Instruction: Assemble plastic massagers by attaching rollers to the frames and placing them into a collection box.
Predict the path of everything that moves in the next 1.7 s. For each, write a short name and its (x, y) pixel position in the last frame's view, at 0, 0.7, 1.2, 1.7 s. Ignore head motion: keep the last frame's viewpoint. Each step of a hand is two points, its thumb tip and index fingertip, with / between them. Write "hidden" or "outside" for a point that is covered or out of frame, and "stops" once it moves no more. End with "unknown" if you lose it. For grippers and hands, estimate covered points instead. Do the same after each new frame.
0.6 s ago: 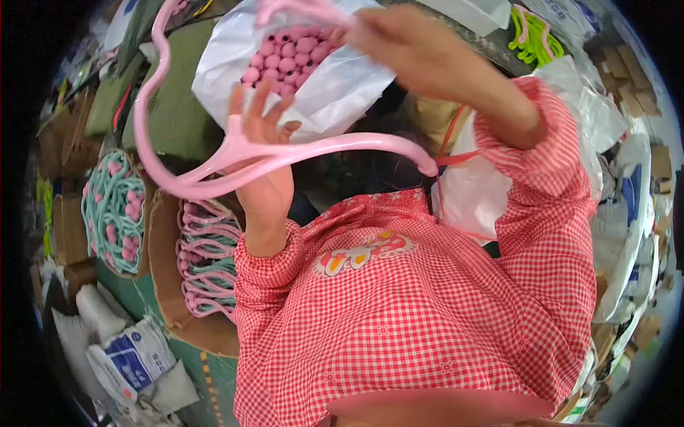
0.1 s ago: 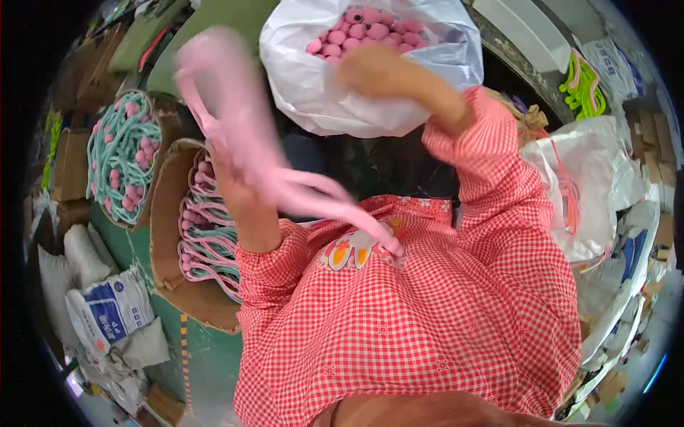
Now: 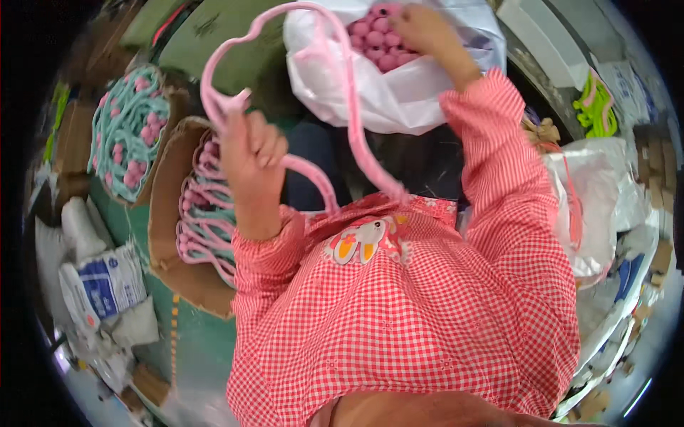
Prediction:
pink plastic massager frame: (299, 101) (327, 134) (359, 146) (387, 164)
pink ball roller: hidden (410, 58) (358, 124) (374, 158)
left hand: (225, 117)/(246, 108) (264, 125)/(291, 123) (319, 137)/(318, 133) (342, 158)/(353, 160)
right hand: (384, 36)/(395, 34) (382, 68)/(393, 44) (348, 136)/(351, 106) (375, 170)/(362, 145)

